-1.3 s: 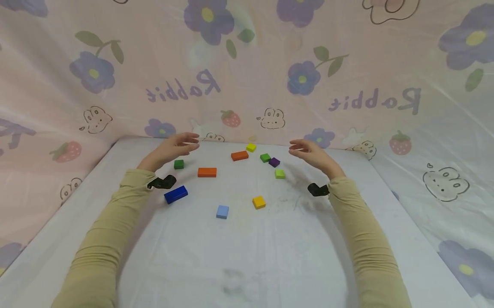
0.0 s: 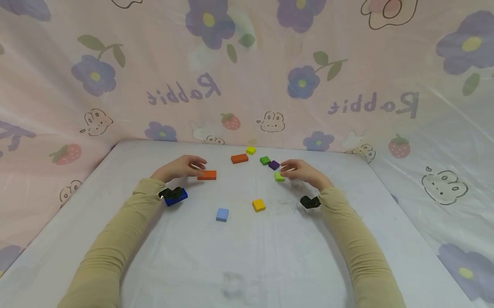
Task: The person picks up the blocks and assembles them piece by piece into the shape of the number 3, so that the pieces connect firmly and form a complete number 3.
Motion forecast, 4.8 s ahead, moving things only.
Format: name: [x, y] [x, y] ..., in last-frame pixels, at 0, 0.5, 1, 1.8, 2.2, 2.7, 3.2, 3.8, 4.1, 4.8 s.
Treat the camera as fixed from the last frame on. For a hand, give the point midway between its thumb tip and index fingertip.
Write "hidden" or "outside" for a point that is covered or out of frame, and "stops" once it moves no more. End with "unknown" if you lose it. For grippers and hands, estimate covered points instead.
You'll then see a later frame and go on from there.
long orange block: [207, 175] [207, 175] [207, 175] [209, 174] [220, 172] [230, 175] [233, 177] stops
lime green square block: [279, 177] [279, 177] [279, 176] [277, 174] [270, 172] [261, 172] [253, 176] [250, 178] stops
left hand: [206, 169] [207, 175] [206, 176] [208, 175] [220, 173] [229, 176] [233, 178] stops
right hand: [283, 170] [282, 175] [281, 176] [280, 174] [272, 171] [263, 171] [255, 176] [251, 179] stops

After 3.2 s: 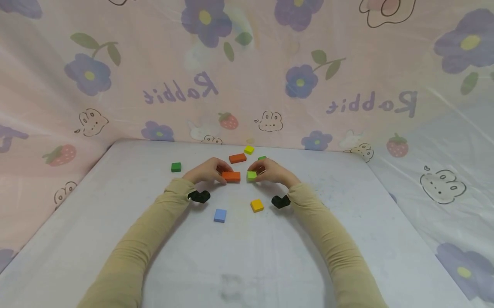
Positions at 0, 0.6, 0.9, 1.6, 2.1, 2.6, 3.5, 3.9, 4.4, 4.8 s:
right hand: [254, 176] [250, 179] [249, 180] [248, 180] [248, 180] [248, 180] [260, 159] [271, 155] [281, 158] [280, 163]

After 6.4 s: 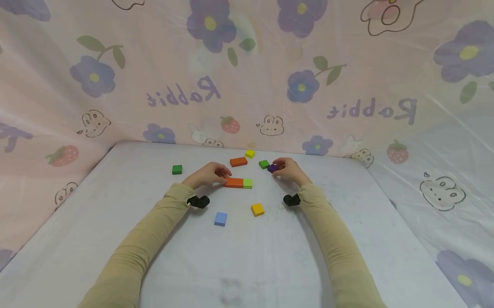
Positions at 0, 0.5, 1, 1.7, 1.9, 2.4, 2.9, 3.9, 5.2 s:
purple square block: [272, 169] [272, 168] [274, 167] [275, 161] [272, 160] [266, 161] [258, 169] [251, 174] [251, 176]
right hand: [276, 169] [276, 168] [277, 168] [278, 161] [275, 161] [268, 162] [261, 169] [254, 175] [254, 177]

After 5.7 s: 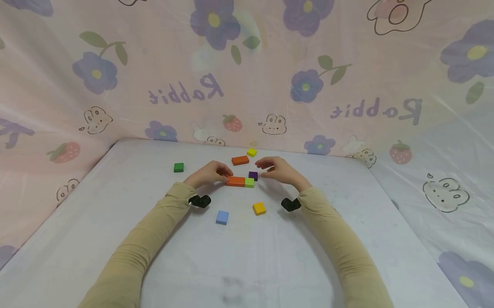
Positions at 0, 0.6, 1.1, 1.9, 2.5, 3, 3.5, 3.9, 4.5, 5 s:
golden yellow square block: [259, 208] [259, 208] [259, 208] [259, 208] [259, 208] [258, 205] [257, 198] [257, 192] stops
right hand: [260, 171] [263, 194] [262, 204] [262, 208] [263, 209] [262, 206] [260, 198] [260, 193] stops

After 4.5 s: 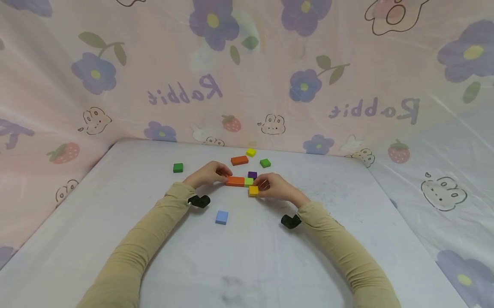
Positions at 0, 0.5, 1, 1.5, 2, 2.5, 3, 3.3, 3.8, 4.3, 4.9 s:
right hand: [257, 192] [257, 193] [257, 192] [257, 192] [257, 191] [257, 191] [261, 181] [257, 178] [241, 191] [229, 203] [224, 214]

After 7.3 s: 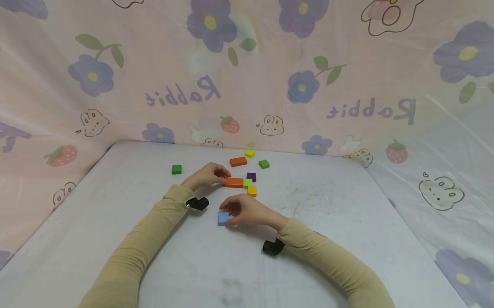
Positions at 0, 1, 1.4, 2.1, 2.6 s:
light blue square block: [223, 218] [242, 206] [250, 203] stops
right hand: [225, 219] [245, 204] [252, 201] stops

